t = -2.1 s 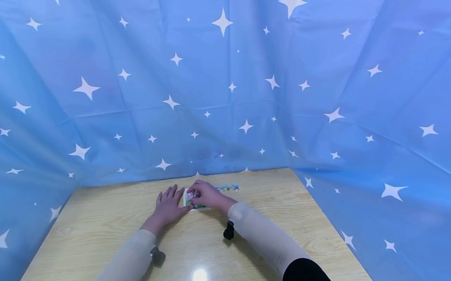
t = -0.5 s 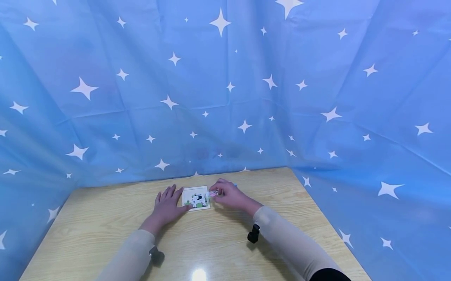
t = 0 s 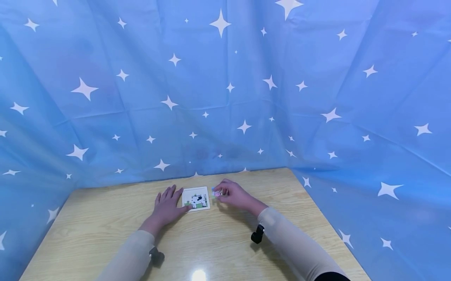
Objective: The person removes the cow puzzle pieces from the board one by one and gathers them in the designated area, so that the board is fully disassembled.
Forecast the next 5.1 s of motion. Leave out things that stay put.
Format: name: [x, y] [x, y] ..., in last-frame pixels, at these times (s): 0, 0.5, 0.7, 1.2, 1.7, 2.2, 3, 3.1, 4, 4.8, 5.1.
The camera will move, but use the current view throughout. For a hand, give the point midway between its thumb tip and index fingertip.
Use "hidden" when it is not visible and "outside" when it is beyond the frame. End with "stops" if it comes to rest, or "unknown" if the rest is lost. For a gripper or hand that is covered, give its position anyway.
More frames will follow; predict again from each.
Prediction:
right hand: [221, 196] [222, 198] [221, 200] [221, 199] [221, 199] [221, 199] [204, 198] stops

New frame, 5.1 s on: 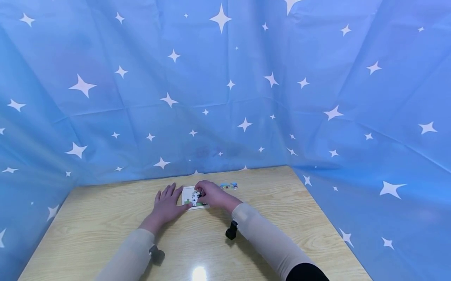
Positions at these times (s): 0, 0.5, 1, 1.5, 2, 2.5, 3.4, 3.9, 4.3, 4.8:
white spotted cow body puzzle piece: [196, 196] [196, 195] [203, 193] [211, 192] [220, 191] [224, 192] [227, 195] stops
right hand: [201, 196] [201, 195] [205, 193] [216, 192] [226, 190] [231, 191] [232, 193] stops

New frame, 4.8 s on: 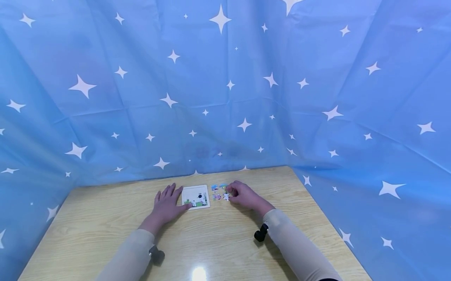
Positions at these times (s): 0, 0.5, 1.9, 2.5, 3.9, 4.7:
right hand: [232, 196] [231, 195] [205, 199] [205, 200] [205, 195] [212, 195]

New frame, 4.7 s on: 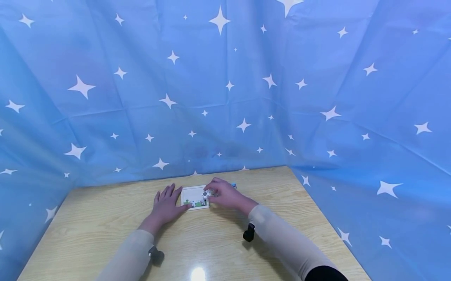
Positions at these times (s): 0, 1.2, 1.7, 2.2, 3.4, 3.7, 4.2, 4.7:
black patch cow rear puzzle piece: [207, 193] [228, 190] [233, 192] [234, 193] stops
right hand: [211, 195] [232, 192] [238, 193] [240, 194] [240, 195] [240, 195] [240, 195] [225, 197]

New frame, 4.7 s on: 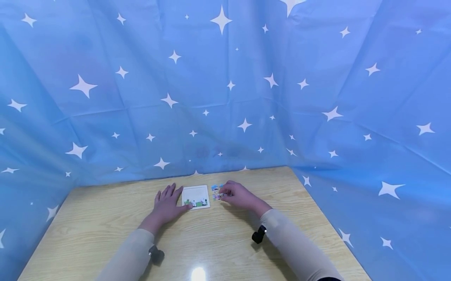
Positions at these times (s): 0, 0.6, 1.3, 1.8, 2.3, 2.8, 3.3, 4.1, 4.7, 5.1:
yellow-green grass corner puzzle piece: [187, 202] [187, 202] [188, 204] [189, 203] [188, 203] [188, 203] [192, 200] [209, 202] [216, 204] [218, 205]
right hand: [226, 197] [198, 200] [193, 205] [193, 204] [192, 204] [192, 204] [197, 200] [215, 203] [223, 204] [224, 205]

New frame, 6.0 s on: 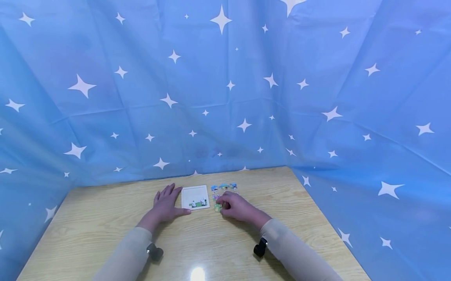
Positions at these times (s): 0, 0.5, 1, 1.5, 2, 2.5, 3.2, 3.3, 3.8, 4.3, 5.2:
right hand: [224, 208] [224, 208] [224, 208] [215, 205] [198, 203] [197, 205] [197, 206] [198, 206] [197, 206] [197, 205] [212, 204]

